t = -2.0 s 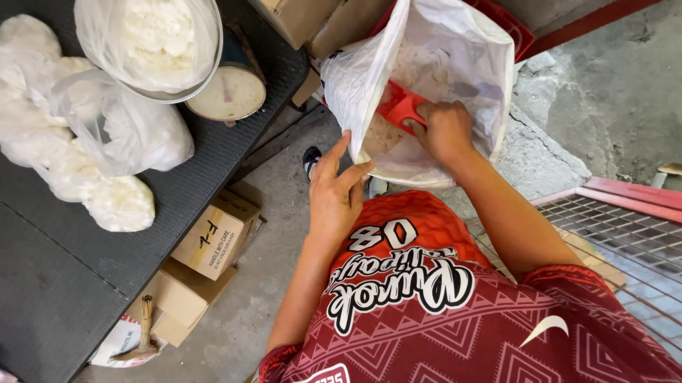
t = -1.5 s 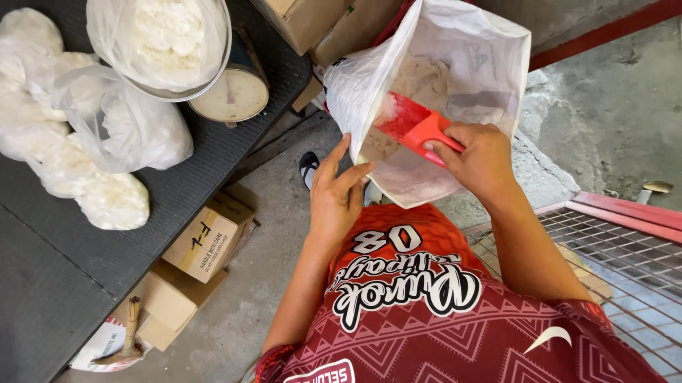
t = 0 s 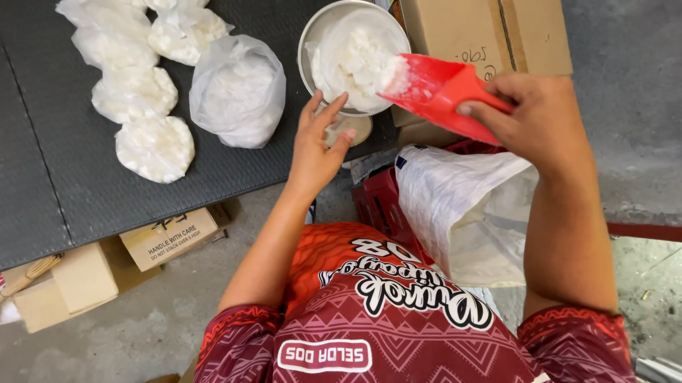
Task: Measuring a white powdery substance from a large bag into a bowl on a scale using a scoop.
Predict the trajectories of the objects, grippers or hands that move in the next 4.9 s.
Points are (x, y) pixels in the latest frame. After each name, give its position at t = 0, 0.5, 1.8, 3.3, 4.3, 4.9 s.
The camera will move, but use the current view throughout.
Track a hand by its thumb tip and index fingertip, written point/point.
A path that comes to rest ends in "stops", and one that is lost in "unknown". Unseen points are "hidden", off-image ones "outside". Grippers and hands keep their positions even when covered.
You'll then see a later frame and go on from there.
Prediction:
red plastic scoop: (445, 94) (423, 60) (503, 121) (481, 180) (468, 178) (497, 188)
left hand: (349, 132)/(344, 96) (372, 117)/(360, 84) (433, 162)/(440, 137) (462, 203)/(473, 176) (471, 216)/(480, 187) (466, 212)/(476, 187)
right hand: (464, 107)/(489, 98) (430, 82)/(460, 74) (522, 148)/(527, 156) (486, 191)/(498, 191) (472, 190)/(481, 186) (505, 205)/(516, 206)

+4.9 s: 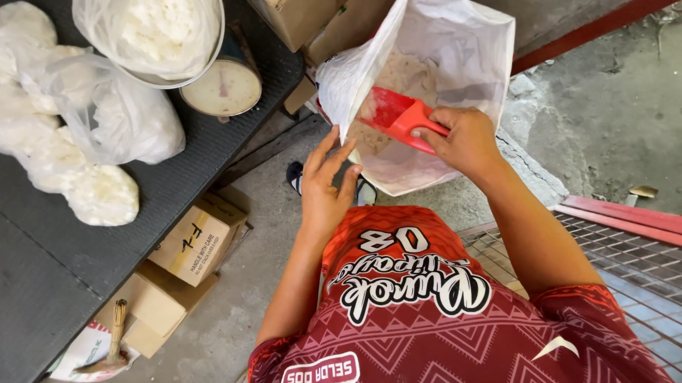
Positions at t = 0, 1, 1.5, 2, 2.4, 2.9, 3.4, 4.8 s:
red plastic scoop: (401, 118) (391, 120) (416, 114) (398, 109) (396, 116) (405, 108) (286, 76) (147, 31)
left hand: (360, 169)/(353, 141) (365, 171)/(354, 140) (368, 173)/(351, 141) (369, 172)/(352, 139) (363, 173)/(343, 141) (316, 160)/(288, 127) (215, 160)/(170, 134) (182, 103)/(148, 70)
right hand: (415, 133)/(431, 126) (403, 133)/(413, 123) (422, 123)/(435, 120) (405, 122)/(413, 114) (413, 133)/(426, 120) (435, 122)/(450, 118) (324, 91)/(343, 80) (183, 44)/(187, 18)

